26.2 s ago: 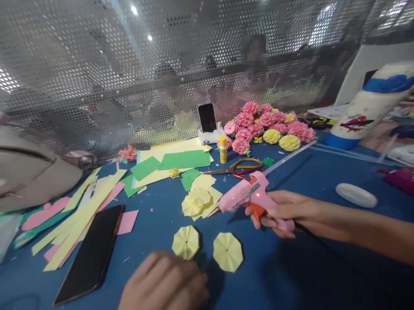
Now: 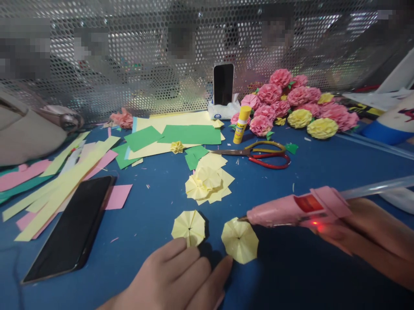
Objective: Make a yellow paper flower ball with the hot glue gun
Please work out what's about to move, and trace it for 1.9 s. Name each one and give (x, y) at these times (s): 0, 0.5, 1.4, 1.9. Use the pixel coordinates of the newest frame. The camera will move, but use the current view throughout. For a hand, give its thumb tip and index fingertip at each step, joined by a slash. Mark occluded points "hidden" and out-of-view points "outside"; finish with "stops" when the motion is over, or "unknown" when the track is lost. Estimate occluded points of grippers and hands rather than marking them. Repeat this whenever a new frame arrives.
pink hot glue gun: (301, 210) (308, 210) (320, 217) (324, 217)
folded yellow paper disc: (239, 239) (239, 241) (244, 249) (247, 250)
left hand: (222, 280)/(231, 259) (221, 282)/(231, 261) (224, 297)/(235, 271) (227, 297)/(238, 272)
right hand: (313, 221)/(301, 223) (322, 222)/(307, 216) (346, 236)/(325, 232) (358, 242)/(337, 229)

